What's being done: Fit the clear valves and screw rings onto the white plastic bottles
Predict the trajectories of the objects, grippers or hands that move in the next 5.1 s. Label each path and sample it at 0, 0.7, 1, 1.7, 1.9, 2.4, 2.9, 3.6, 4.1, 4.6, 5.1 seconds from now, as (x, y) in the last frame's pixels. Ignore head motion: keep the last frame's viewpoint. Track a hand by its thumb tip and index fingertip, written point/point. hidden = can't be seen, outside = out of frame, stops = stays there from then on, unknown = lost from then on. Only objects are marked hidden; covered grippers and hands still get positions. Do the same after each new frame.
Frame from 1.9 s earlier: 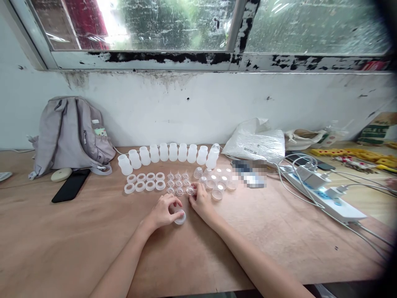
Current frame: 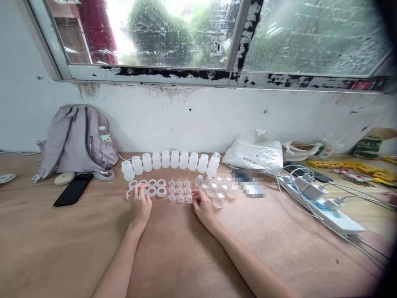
white plastic bottle: (213, 166) (214, 169) (202, 189) (189, 217) (187, 220) (184, 227) (185, 219) (190, 213) (179, 212) (180, 209) (180, 208)
clear dome cap: (216, 157) (220, 160) (216, 173) (206, 208) (207, 210) (209, 215) (207, 210) (209, 204) (231, 193) (238, 190) (229, 203)
white screw ring: (215, 161) (218, 163) (211, 178) (200, 212) (200, 214) (201, 219) (199, 213) (201, 207) (190, 204) (190, 200) (188, 197)
clear nipple valve: hidden hidden hidden hidden hidden hidden hidden hidden (196, 200) (194, 195) (192, 192)
left hand: (143, 196)/(149, 189) (155, 198)/(163, 193) (182, 211)/(176, 193) (192, 229)/(193, 210) (193, 233)/(194, 222) (187, 235)/(190, 233) (187, 233)/(190, 223) (189, 220)/(190, 202) (186, 221)/(186, 216) (185, 216)/(183, 213) (185, 215)/(184, 208)
right hand: (195, 198)/(191, 194) (217, 158)/(220, 154) (217, 172)/(216, 167) (204, 199)/(210, 211) (205, 199)/(212, 212) (208, 208)/(206, 217) (204, 201)/(206, 213) (207, 192)/(209, 207) (228, 187)/(225, 200) (234, 185)/(237, 190) (228, 192)/(233, 196)

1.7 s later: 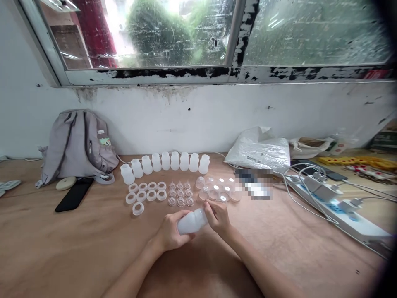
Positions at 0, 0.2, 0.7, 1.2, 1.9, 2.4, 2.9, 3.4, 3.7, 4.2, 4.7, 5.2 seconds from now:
white plastic bottle: (189, 223) (188, 226) (184, 234) (185, 225) (191, 218) (179, 218) (180, 214) (179, 212) (180, 212) (180, 212) (181, 216) (179, 220)
clear dome cap: (207, 214) (208, 215) (210, 222) (207, 216) (210, 208) (233, 197) (241, 192) (232, 207) (230, 207) stops
white screw ring: (201, 217) (201, 219) (202, 225) (199, 219) (202, 211) (190, 209) (190, 205) (188, 202) stops
clear nipple valve: hidden hidden hidden hidden hidden (196, 205) (194, 199) (192, 196) (191, 196) (192, 198) (194, 199) (190, 197)
left hand: (192, 236)/(193, 215) (193, 240)/(194, 228) (186, 244)/(191, 240) (186, 241)/(190, 229) (190, 226)/(190, 206) (185, 227)/(186, 222) (185, 222)/(183, 219) (185, 221)/(184, 213) (186, 221)/(184, 213) (186, 221)/(182, 213) (189, 224)/(187, 220) (178, 213)/(189, 220)
right hand: (204, 204)/(211, 216) (206, 204)/(213, 217) (209, 213)/(207, 223) (205, 206)/(207, 218) (208, 195)/(210, 211) (230, 190)/(227, 203) (237, 188)/(241, 193) (231, 194)/(236, 199) (230, 193)/(235, 196) (183, 195)/(188, 202) (184, 196)/(192, 202) (187, 197)/(187, 197)

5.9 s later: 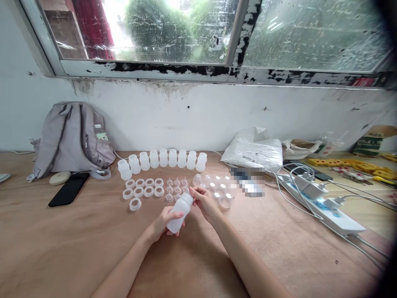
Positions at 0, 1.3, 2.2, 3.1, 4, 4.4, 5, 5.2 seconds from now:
white plastic bottle: (178, 215) (177, 214) (172, 201) (213, 161) (211, 164) stops
white screw ring: (187, 199) (187, 197) (189, 195) (183, 208) (183, 217) (177, 206) stops
clear nipple valve: (190, 194) (190, 192) (194, 193) (184, 206) (183, 214) (178, 204) stops
left hand: (183, 212)/(186, 216) (181, 211)/(187, 215) (175, 199)/(178, 200) (183, 211)/(182, 197) (185, 218)/(187, 213) (175, 205)/(177, 204) (172, 204)/(177, 204) (172, 206)/(176, 204)
right hand: (191, 188)/(193, 195) (194, 189)/(191, 185) (196, 187)/(194, 188) (214, 162)/(218, 160) (210, 158)/(217, 154) (178, 211)/(174, 202) (176, 214)/(175, 201) (177, 214)/(174, 202)

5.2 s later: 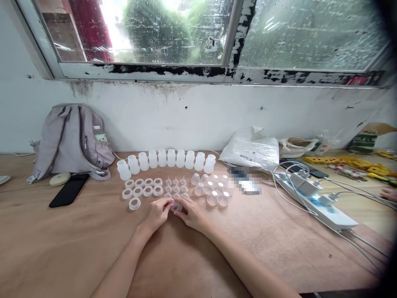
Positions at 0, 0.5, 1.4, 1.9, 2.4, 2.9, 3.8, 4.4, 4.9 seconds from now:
clear nipple valve: (184, 197) (184, 197) (184, 197) (184, 197) (184, 197) (185, 197) (179, 202) (179, 208) (177, 206)
white screw ring: (177, 207) (180, 204) (171, 198) (146, 204) hidden hidden (147, 202) stops
white screw ring: (158, 191) (158, 191) (158, 191) (158, 191) (158, 192) (158, 192) (175, 204) stops
left hand: (171, 205)/(175, 203) (171, 208)/(169, 206) (169, 204)/(170, 203) (149, 206)/(148, 203) (164, 195)/(167, 193) (158, 196)/(158, 192) (177, 211)/(176, 198) (178, 215)/(180, 201) (175, 207)/(177, 204)
right hand: (176, 212)/(173, 201) (180, 208)/(178, 198) (181, 209)/(181, 196) (184, 203)/(182, 194) (191, 198)/(188, 195) (186, 197)/(189, 196) (183, 209)/(184, 202) (181, 203)/(177, 205) (178, 207)/(178, 207)

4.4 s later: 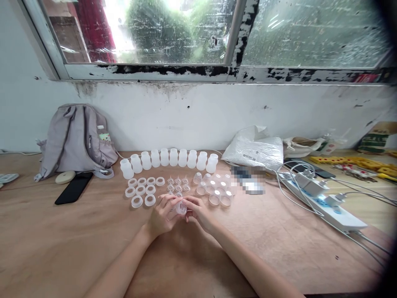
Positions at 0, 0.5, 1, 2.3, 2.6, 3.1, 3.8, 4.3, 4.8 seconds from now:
white screw ring: (180, 209) (179, 206) (179, 210) (183, 209) (182, 209) (177, 205) (172, 203) (171, 206) (175, 205)
left hand: (180, 213)/(182, 200) (177, 206)/(180, 203) (178, 209)/(177, 210) (178, 214)/(181, 211) (179, 214)/(181, 211) (177, 207)/(177, 207) (173, 199)/(176, 201) (176, 203)/(176, 205) (180, 209)/(179, 199)
right hand: (183, 201)/(179, 203) (180, 205)/(180, 205) (182, 206)/(182, 209) (186, 210)/(184, 206) (187, 210)/(185, 206) (182, 205)/(181, 206) (183, 202)/(182, 210) (181, 205)/(182, 214) (185, 201)/(186, 207)

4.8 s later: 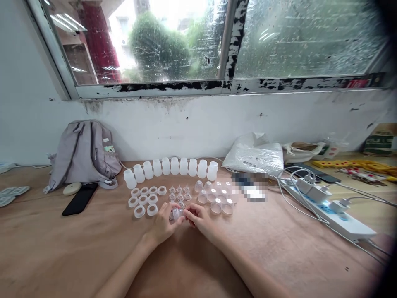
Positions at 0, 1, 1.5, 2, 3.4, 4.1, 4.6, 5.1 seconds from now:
white plastic bottle: (130, 179) (146, 184) (170, 206) (171, 209) stops
clear nipple valve: (181, 214) (187, 205) (192, 199) (189, 205) stops
white screw ring: (176, 214) (182, 204) (187, 199) (183, 205) (186, 209) stops
left hand: (181, 218)/(180, 208) (152, 187)/(142, 179) (173, 213)/(171, 198) (174, 215)/(172, 201) (175, 218)/(176, 203) (174, 215)/(173, 201) (174, 217)/(173, 201) (175, 218)/(174, 202)
right hand: (185, 209)/(187, 216) (189, 205)/(189, 207) (195, 198)/(195, 199) (192, 203)/(192, 204) (192, 201)/(196, 211) (191, 203)/(190, 202) (191, 204)/(190, 204) (192, 203)/(196, 211)

